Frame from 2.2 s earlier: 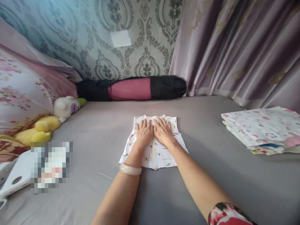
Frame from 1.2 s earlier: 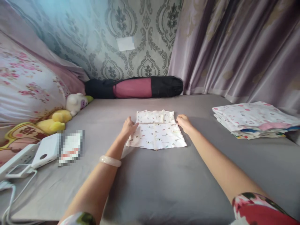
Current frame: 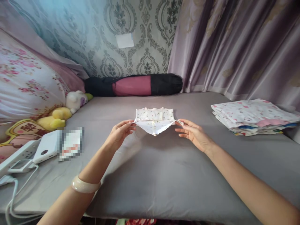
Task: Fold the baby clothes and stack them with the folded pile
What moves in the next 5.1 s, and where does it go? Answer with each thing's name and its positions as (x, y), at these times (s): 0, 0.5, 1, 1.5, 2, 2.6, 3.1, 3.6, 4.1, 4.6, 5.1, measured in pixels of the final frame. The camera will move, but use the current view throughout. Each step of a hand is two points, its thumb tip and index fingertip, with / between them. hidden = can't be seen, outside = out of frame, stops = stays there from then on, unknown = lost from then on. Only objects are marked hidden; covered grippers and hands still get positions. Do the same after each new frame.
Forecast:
small white patterned baby shirt: (155, 121) (156, 115) stops
left hand: (133, 123)/(134, 122) (137, 118)/(137, 113) (142, 121)/(143, 112) (143, 118)/(144, 112) (142, 116)/(143, 111) (150, 114)/(150, 112) (153, 115)/(154, 111) (152, 114)/(151, 112) (145, 114)/(142, 111) (141, 114)/(136, 111) (148, 113)/(145, 110)
right hand: (182, 126)/(178, 120) (176, 124)/(176, 111) (172, 122)/(173, 111) (168, 120)/(171, 111) (167, 118)/(170, 112) (160, 113)/(159, 110) (155, 115)/(154, 111) (157, 115)/(157, 111) (162, 114)/(165, 110) (168, 113)/(174, 110) (163, 113)/(165, 109)

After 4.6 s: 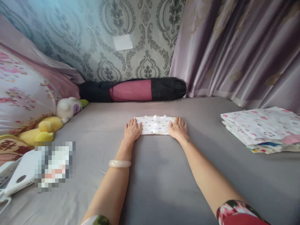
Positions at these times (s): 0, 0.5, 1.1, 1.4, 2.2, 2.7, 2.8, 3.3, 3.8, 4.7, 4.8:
left hand: (141, 123)/(135, 119) (148, 123)/(145, 119) (150, 123)/(147, 118) (155, 126)/(153, 121) (154, 126)/(158, 122) (132, 122)/(134, 119) (132, 123)/(134, 120) (129, 124)/(132, 121) (129, 124)/(131, 120) (127, 123)/(129, 120) (126, 124)/(128, 120)
right hand: (172, 122)/(177, 118) (165, 123)/(168, 117) (163, 122)/(165, 117) (161, 124)/(162, 119) (158, 125)/(156, 120) (152, 123)/(153, 118) (150, 123)/(152, 118) (149, 123)/(150, 118) (145, 124)/(147, 118) (138, 123)/(140, 118) (136, 123)/(137, 117)

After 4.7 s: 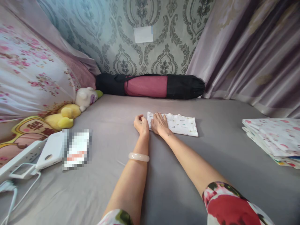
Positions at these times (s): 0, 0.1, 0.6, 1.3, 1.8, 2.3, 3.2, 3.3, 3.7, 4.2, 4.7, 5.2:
left hand: (142, 118)/(143, 115) (141, 118)/(142, 115) (142, 118)/(144, 115) (161, 122)/(162, 123) (164, 122)/(165, 122) (165, 123)/(165, 122) (167, 125)/(166, 122) (167, 125)/(166, 122) (167, 125)/(166, 122) (161, 122)/(159, 120) (154, 117)/(155, 115) (154, 119)/(153, 116)
right hand: (152, 119)/(154, 114) (150, 119)/(151, 113) (150, 118)/(150, 113) (162, 121)/(160, 117) (168, 122)/(167, 117) (172, 121)/(171, 116) (178, 122)/(178, 117) (178, 122)/(177, 117) (179, 122)/(178, 117) (182, 123)/(183, 118) (186, 121)/(182, 118) (187, 123)/(184, 119)

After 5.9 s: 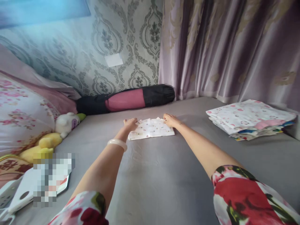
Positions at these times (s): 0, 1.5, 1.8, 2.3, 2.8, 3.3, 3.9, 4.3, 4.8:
small white patterned baby shirt: (151, 128) (152, 136) stops
left hand: (136, 125)/(138, 123) (130, 144)/(137, 141) (129, 149)/(137, 145) (150, 137)/(149, 132) (154, 140)/(152, 132) (150, 135)/(149, 129) (148, 133)/(146, 128) (149, 134)/(146, 129) (145, 134)/(142, 130)
right hand: (165, 121)/(163, 119) (174, 136)/(169, 137) (176, 140)/(170, 141) (156, 132)/(153, 130) (155, 135)/(153, 129) (152, 135)/(150, 128) (155, 133)/(154, 126) (155, 133)/(155, 127) (157, 133)/(158, 126)

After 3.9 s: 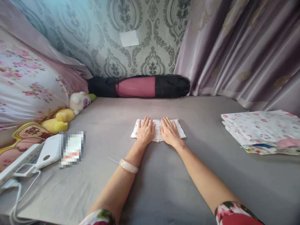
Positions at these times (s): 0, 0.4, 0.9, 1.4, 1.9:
left hand: (155, 126)/(153, 121) (155, 127)/(153, 121) (151, 127)/(148, 122) (146, 125)/(144, 120) (141, 128)/(139, 122)
right hand: (161, 127)/(161, 120) (161, 128)/(162, 121) (163, 128)/(165, 121) (169, 125)/(172, 119) (169, 125)/(172, 119)

